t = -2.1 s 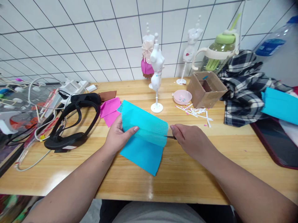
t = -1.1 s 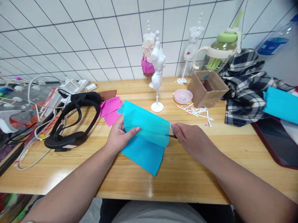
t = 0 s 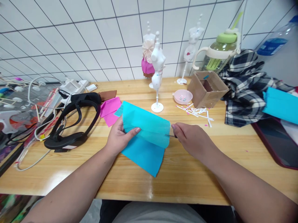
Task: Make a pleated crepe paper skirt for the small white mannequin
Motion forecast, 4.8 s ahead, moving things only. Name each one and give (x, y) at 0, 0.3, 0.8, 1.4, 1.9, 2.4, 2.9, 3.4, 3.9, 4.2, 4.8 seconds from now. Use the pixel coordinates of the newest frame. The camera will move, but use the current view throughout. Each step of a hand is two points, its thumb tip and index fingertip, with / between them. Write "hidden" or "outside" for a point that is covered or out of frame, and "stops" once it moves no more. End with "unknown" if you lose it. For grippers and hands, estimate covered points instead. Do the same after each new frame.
small black thread snips: (174, 136) (174, 136) (174, 136) (174, 136) (174, 135) (177, 135) (179, 130) (174, 133) (172, 132) stops
left hand: (140, 129)/(135, 118) (140, 129)/(135, 118) (140, 128)/(135, 118) (140, 129)/(135, 118) (140, 128)/(134, 117) (140, 127)/(134, 113) (139, 126)/(132, 110) (141, 126)/(131, 108) (142, 127)/(133, 109) (142, 127)/(132, 110) (142, 127)/(130, 107)
right hand: (173, 126)/(178, 137) (173, 126)/(177, 137) (173, 125)/(177, 137) (172, 125)/(178, 139) (173, 125)/(179, 137) (175, 123)/(175, 137) (180, 124)/(181, 135) (174, 125)/(178, 140) (172, 127)/(176, 141) stops

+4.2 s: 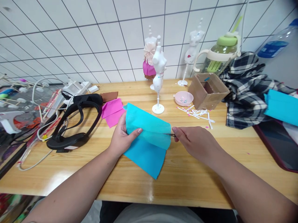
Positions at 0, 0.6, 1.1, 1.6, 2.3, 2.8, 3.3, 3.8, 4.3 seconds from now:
left hand: (143, 129)/(134, 111) (143, 129)/(132, 109) (144, 129)/(131, 108) (144, 129)/(132, 109) (146, 131)/(134, 109) (146, 132)/(133, 109) (145, 130)/(131, 108) stops

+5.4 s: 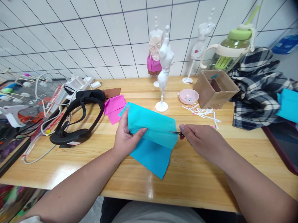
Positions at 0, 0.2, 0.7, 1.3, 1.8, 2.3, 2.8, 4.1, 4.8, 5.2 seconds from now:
left hand: (147, 130)/(128, 105) (147, 130)/(129, 105) (148, 130)/(131, 105) (152, 132)/(136, 104) (151, 132)/(129, 103) (151, 133)/(126, 103) (151, 132)/(127, 103) (150, 134)/(128, 103) (151, 133)/(129, 103) (152, 134)/(131, 104)

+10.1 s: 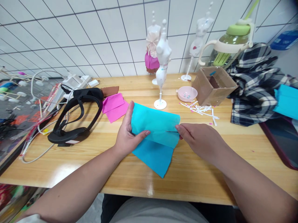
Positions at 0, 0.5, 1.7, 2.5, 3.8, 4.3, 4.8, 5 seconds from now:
turquoise crepe paper sheet: (155, 136) (156, 136) (157, 137) (156, 137) (154, 136) (153, 140) (156, 144) (158, 147)
small black thread snips: (175, 131) (175, 134) (175, 133) (173, 133) (179, 118) (179, 113) stops
left hand: (151, 132)/(131, 102) (152, 133)/(131, 102) (153, 134)/(131, 102) (152, 133)/(131, 103) (150, 123)/(137, 101) (152, 134)/(140, 105) (154, 142)/(152, 110) (155, 150)/(155, 114)
right hand: (176, 126)/(182, 139) (177, 127)/(181, 132) (176, 126)/(185, 142) (175, 126)/(182, 141) (184, 112)/(183, 123) (180, 111)/(182, 119) stops

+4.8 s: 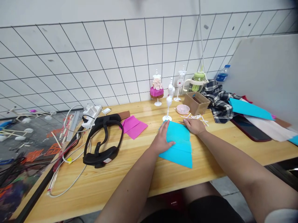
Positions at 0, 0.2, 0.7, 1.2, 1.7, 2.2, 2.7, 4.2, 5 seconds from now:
turquoise crepe paper sheet: (178, 144) (180, 146) (180, 144) (179, 138) (185, 139) (170, 131) (181, 136) stops
small black thread snips: (183, 123) (184, 123) (186, 127) (192, 118) (192, 120) (191, 121) (193, 128) (192, 131) (190, 130)
left hand: (175, 144)/(169, 121) (178, 150)/(172, 123) (179, 146)/(169, 122) (176, 137)/(172, 137) (183, 143)/(182, 136) (169, 129)/(167, 125) (179, 136)/(178, 131) (180, 137)/(178, 131) (180, 138)/(177, 130)
right hand: (184, 120)/(186, 124) (184, 120)/(185, 124) (183, 128)/(181, 128) (191, 117)/(186, 117) (190, 118)/(188, 119) (191, 123)/(189, 127) (195, 123)/(197, 132) (191, 126)/(195, 137) (190, 127)/(196, 136)

